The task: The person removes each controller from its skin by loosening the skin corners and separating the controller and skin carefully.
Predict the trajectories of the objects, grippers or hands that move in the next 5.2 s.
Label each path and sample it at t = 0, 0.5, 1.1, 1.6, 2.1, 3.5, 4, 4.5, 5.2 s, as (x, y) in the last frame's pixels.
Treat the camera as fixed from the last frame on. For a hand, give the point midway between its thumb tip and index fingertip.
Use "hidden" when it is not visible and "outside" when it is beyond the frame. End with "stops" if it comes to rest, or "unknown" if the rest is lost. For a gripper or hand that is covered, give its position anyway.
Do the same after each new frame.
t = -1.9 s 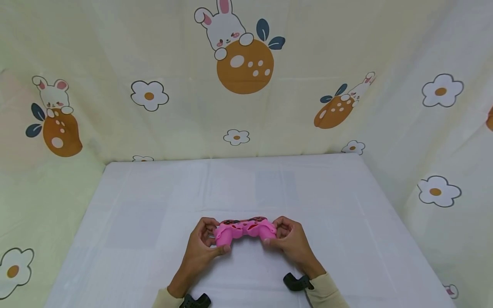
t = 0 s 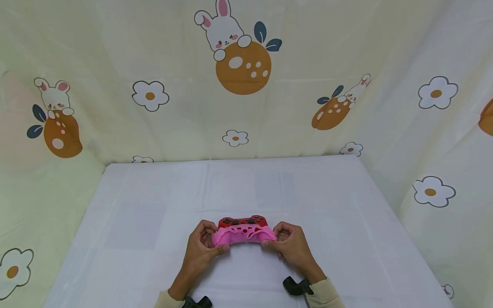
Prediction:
pink silicone controller skin: (244, 234) (244, 234) (243, 239) (244, 246) (245, 247) (233, 253) (241, 250) (249, 247) (251, 251)
left hand: (233, 234) (234, 235) (235, 235) (233, 242) (231, 241) (228, 256) (227, 250) (253, 235) (257, 235)
right hand: (275, 237) (274, 237) (270, 239) (271, 240) (265, 232) (235, 233) (256, 231) (273, 244) (277, 254)

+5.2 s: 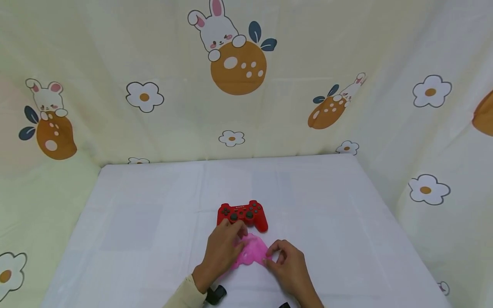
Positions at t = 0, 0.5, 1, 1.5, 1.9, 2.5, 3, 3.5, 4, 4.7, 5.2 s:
pink silicone controller skin: (248, 251) (247, 251) (240, 253) (239, 255) (238, 255) (241, 253) (243, 249) (233, 239) (202, 211) (166, 185) (162, 192)
left hand: (254, 235) (252, 234) (226, 245) (228, 249) (228, 248) (230, 251) (232, 248) (222, 239) (192, 214) (160, 187) (159, 188)
right hand: (274, 254) (275, 257) (271, 245) (267, 247) (265, 248) (269, 246) (274, 243) (265, 235) (237, 208) (198, 181) (191, 188)

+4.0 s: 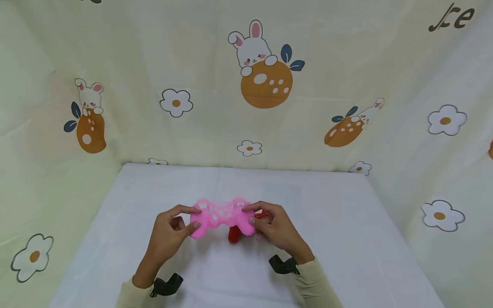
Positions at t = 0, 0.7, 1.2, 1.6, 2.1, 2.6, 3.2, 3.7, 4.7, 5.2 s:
pink silicone controller skin: (222, 214) (187, 187) (181, 193) (181, 197) stops
red game controller: (253, 223) (253, 223) (253, 223) (253, 223) (253, 223) (253, 223) (253, 223) (254, 222) (252, 223) (247, 211)
left hand: (211, 216) (181, 188) (177, 189) (177, 192) (178, 191) (198, 193) (241, 213) (252, 222) (250, 221) (245, 208)
right hand: (254, 214) (217, 186) (208, 192) (208, 200) (208, 199) (225, 189) (267, 207) (273, 219) (273, 222) (268, 211)

